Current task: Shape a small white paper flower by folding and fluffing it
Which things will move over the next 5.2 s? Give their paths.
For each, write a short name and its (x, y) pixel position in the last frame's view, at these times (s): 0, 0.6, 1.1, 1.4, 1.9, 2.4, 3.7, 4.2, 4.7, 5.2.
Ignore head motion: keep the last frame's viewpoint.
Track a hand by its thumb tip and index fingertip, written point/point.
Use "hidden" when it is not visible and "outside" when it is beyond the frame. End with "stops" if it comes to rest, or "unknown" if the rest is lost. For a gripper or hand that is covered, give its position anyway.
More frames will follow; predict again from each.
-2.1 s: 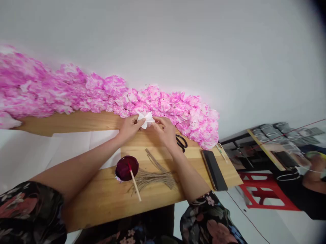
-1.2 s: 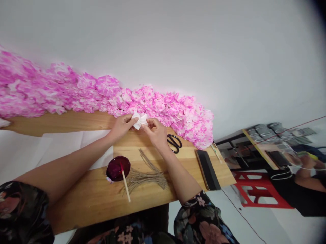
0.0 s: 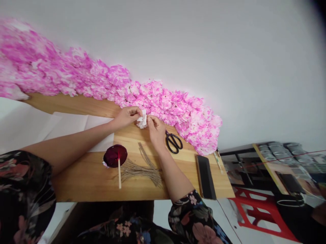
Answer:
left hand: (142, 116)/(140, 116) (145, 118)/(143, 120) (144, 116)/(144, 119) (145, 115)/(146, 117) (145, 117)/(147, 118) (145, 118)/(146, 118) (147, 120)/(144, 122) stops
right hand: (149, 117)/(145, 118) (145, 121)/(143, 117) (141, 125)/(134, 129) unknown

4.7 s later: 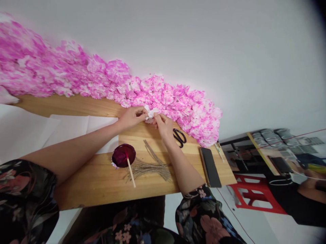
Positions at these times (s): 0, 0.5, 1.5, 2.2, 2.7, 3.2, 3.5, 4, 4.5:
small white paper flower: (151, 114) (150, 114) (148, 117) (148, 119) (149, 116) (149, 120) (149, 115) (149, 120) (151, 117)
right hand: (154, 111)/(153, 122) (150, 117)/(148, 120) (151, 116)/(148, 117) (150, 116)/(147, 116) (153, 114)/(151, 115) (151, 115)/(149, 116) (155, 113)/(153, 115) (152, 115)/(149, 115) (155, 113)/(154, 115)

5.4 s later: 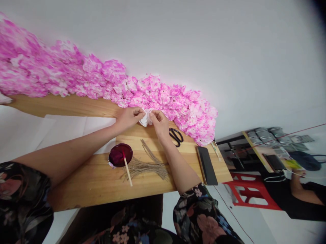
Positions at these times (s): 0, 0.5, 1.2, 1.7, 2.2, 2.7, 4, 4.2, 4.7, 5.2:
right hand: (150, 113)/(150, 114) (151, 112)/(149, 114) (155, 111)/(154, 112) (153, 111)/(151, 112) (152, 111)/(152, 117) (153, 110)/(152, 119) (152, 111)/(152, 118) (152, 111)/(150, 117) (156, 109)/(153, 118) (149, 113)/(149, 118)

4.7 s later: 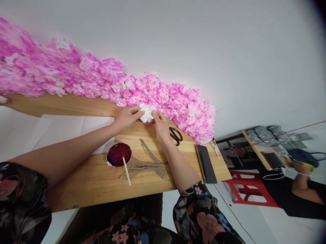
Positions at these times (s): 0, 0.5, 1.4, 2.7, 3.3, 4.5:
left hand: (145, 112)/(139, 117) (148, 114)/(141, 116) (144, 110)/(138, 114) (145, 104)/(146, 115) (148, 111)/(147, 118) (144, 117)/(146, 118)
right hand: (154, 108)/(152, 117) (148, 112)/(147, 117) (150, 111)/(151, 117) unknown

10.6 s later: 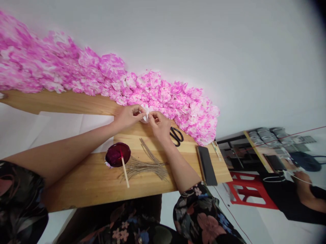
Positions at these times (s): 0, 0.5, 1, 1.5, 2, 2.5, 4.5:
right hand: (149, 115)/(147, 116) (150, 115)/(149, 116) (149, 115)/(147, 117) (154, 110)/(151, 118) (147, 116)/(145, 118) (153, 109)/(152, 115) (152, 112)/(148, 112)

